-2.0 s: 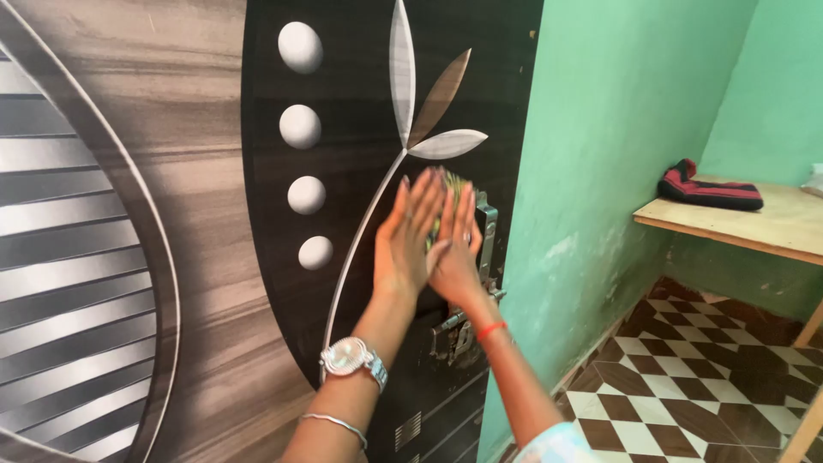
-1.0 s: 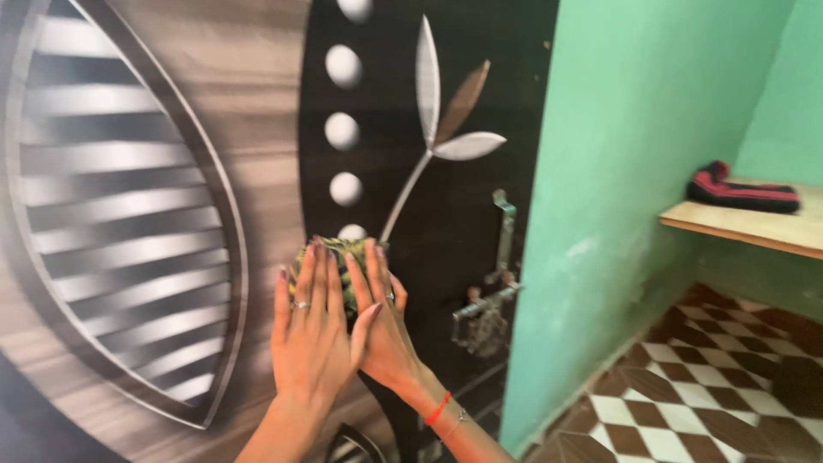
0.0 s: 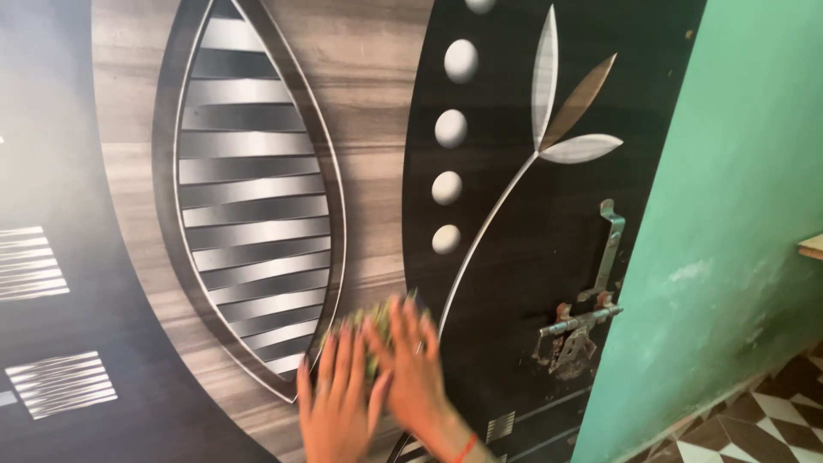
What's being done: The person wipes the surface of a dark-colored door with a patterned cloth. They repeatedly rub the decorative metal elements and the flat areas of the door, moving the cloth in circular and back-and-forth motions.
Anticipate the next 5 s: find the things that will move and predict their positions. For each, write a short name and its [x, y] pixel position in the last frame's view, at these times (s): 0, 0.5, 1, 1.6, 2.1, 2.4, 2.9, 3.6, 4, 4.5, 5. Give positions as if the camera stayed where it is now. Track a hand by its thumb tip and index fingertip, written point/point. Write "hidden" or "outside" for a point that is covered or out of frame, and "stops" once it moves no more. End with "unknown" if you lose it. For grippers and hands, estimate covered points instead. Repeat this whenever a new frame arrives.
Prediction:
yellow-green and black patterned cloth: [369, 341] [231, 333] [366, 240] [158, 299] [337, 261] [210, 119] [157, 282] [356, 207] [359, 223] [218, 353] outside
left hand: [385, 373]/[354, 332] [253, 363]/[191, 329] [364, 282]/[339, 226] [197, 335]/[128, 292] [341, 303]/[315, 245] [244, 171]/[177, 98] [209, 325]/[121, 300] [376, 255]/[326, 195] [376, 267]/[338, 209] [236, 367]/[182, 326] outside
right hand: [378, 361]/[366, 314] [248, 353]/[204, 312] [352, 270]/[362, 210] [172, 342]/[127, 262] [319, 300]/[330, 229] [222, 189]/[195, 82] [200, 337]/[97, 269] [347, 263]/[341, 180] [345, 272]/[356, 192] [297, 436]/[247, 370] [227, 317]/[193, 271]

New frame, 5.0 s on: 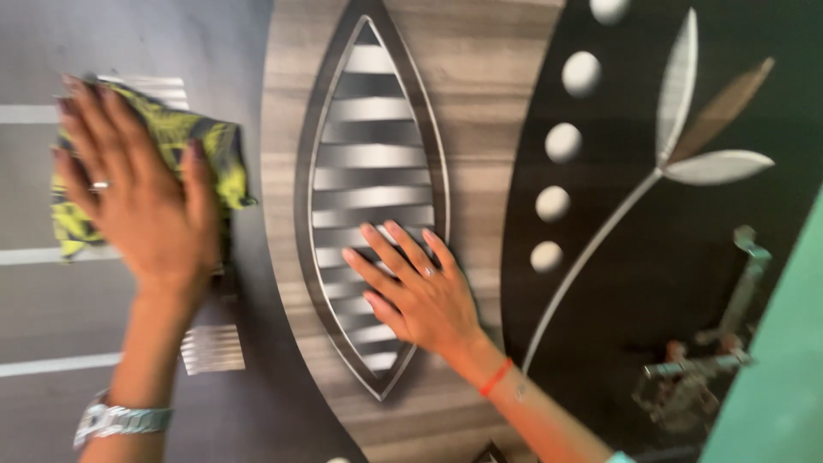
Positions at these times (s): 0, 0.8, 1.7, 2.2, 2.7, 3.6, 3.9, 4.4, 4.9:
yellow-green and black patterned cloth: [152, 167] [107, 201] [68, 403] [105, 207] outside [355, 272] [372, 288] [352, 252] [352, 127]
left hand: [189, 147]/[105, 98] [164, 197]/[60, 146] [96, 380]/[1, 375] [170, 223]/[89, 156] [11, 218]/outside [373, 302]/[367, 224] [372, 329]/[395, 251] [383, 314]/[372, 259] [396, 216]/[376, 152]
right hand: [364, 290]/[345, 247] [366, 281]/[361, 240] [365, 280]/[362, 241] [370, 278]/[364, 238] [372, 283]/[365, 242] [389, 330]/[380, 302] [389, 345]/[382, 299] [320, 303]/[300, 249] [319, 201]/[306, 135]

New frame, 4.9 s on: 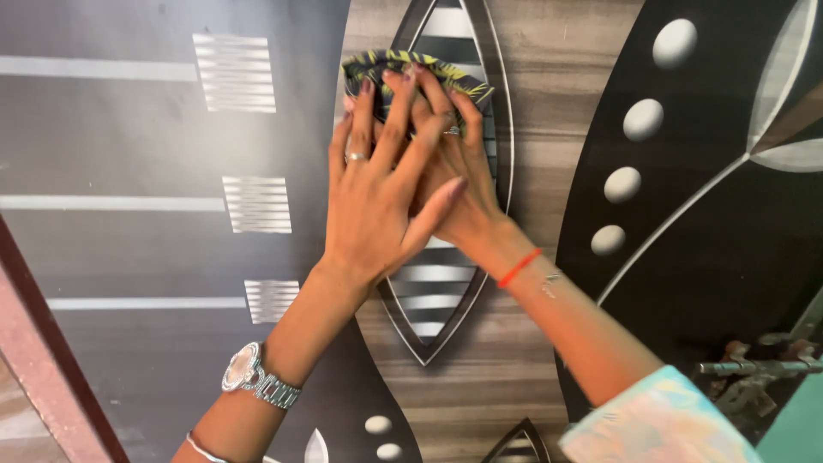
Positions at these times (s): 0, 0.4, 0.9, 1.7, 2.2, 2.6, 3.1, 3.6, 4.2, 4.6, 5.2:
yellow-green and black patterned cloth: [411, 96] [368, 261] [385, 158] [388, 223] [510, 171] [477, 350] [461, 223] [538, 147] [270, 153] [271, 211] [307, 242]
left hand: [449, 186]/[434, 122] [404, 314]/[377, 263] [330, 244]/[294, 198] [380, 281]/[347, 216] [381, 283]/[370, 235] [376, 290]/[364, 241] [378, 293]/[362, 241] [383, 301]/[342, 243] [359, 317]/[339, 279] [349, 312]/[302, 279] [346, 309]/[304, 265]
right hand: [376, 169]/[368, 103] [368, 312]/[356, 281] [365, 202]/[345, 157] [362, 274]/[348, 224] [457, 215]/[463, 157] [445, 380]/[419, 349] [420, 260]/[419, 209] [480, 184]/[501, 122] [263, 204]/[217, 155] [270, 280]/[211, 235] [326, 303]/[286, 291]

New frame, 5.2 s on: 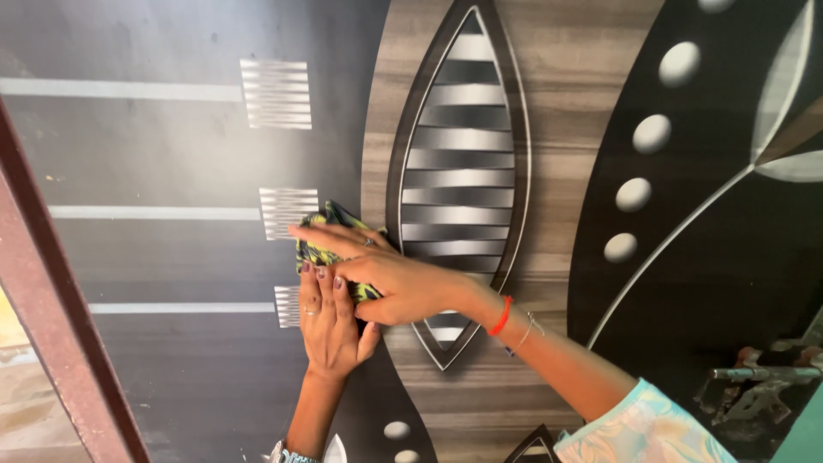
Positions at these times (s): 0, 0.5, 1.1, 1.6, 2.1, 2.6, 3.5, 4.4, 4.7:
yellow-green and black patterned cloth: [341, 251] [368, 254] [345, 330] [329, 153] [265, 195] [343, 333] [290, 289] [422, 301] [360, 208]
left hand: [376, 314]/[338, 273] [374, 296]/[363, 256] [352, 352]/[334, 320] [371, 189]/[330, 145] [301, 229]/[252, 173] [356, 363]/[367, 326] [316, 325]/[298, 289] [435, 327]/[439, 279] [381, 253]/[370, 194]
right hand: [361, 308]/[324, 297] [400, 270]/[377, 242] [437, 235]/[425, 190] [442, 235]/[432, 195] [441, 238]/[434, 199] [435, 242]/[433, 201] [441, 236]/[436, 204] [447, 234]/[440, 202] [452, 234]/[446, 202]

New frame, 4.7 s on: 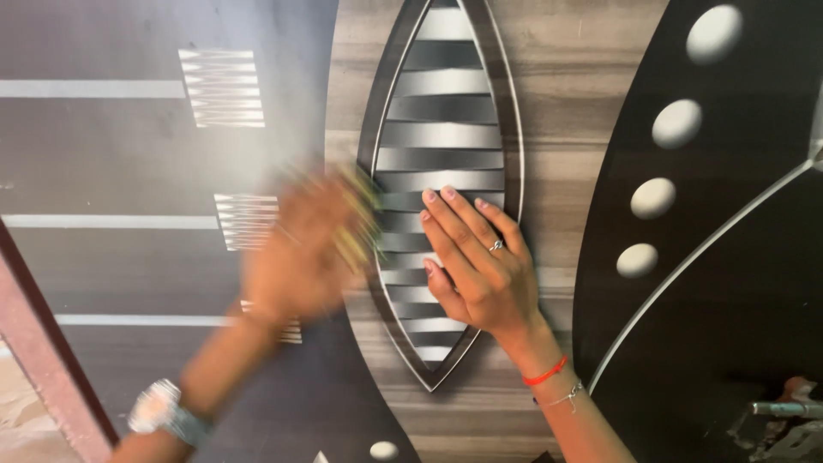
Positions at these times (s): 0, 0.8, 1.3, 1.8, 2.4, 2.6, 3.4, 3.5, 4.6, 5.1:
yellow-green and black patterned cloth: [337, 216] [193, 155] [301, 297] [9, 214] [172, 174] [253, 94] [406, 224] [402, 225] stops
left hand: [362, 267]/[348, 200] [233, 185]/[168, 143] [338, 319]/[310, 286] [58, 231]/[2, 220] [216, 194]/[190, 187] [295, 132]/[257, 96] [409, 271]/[420, 205] [407, 270]/[418, 205] [404, 266]/[418, 210] [400, 264]/[420, 207]
right hand: [434, 251]/[427, 212] [428, 250]/[421, 212] [425, 250]/[425, 209] [418, 253]/[421, 212] [418, 258]/[421, 214] [421, 258]/[424, 214] outside outside [252, 369]/[211, 387] [286, 328]/[236, 354]

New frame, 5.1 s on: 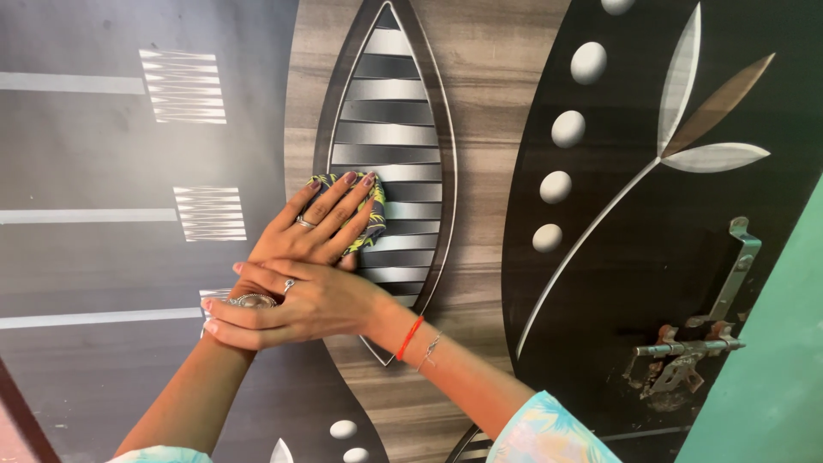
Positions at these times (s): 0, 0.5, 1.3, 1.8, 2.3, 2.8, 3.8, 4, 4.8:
yellow-green and black patterned cloth: [352, 211] [339, 203] [295, 204] [337, 251] [283, 194] [423, 125] [402, 188] [389, 287] [334, 222]
left hand: [355, 244]/[371, 196] [359, 243]/[364, 188] [275, 207]/[239, 157] [269, 214]/[217, 158] [268, 223]/[235, 171] [361, 221]/[323, 161] [347, 224]/[317, 167] [338, 225]/[317, 171] [349, 241]/[319, 181]
right hand: [254, 302]/[213, 321] [296, 306]/[264, 237] [313, 178]/[281, 135] [348, 222]/[299, 224] [325, 226]/[301, 186] [428, 160]/[441, 127] [388, 240]/[376, 173] [380, 326]/[366, 268] [338, 263]/[311, 216]

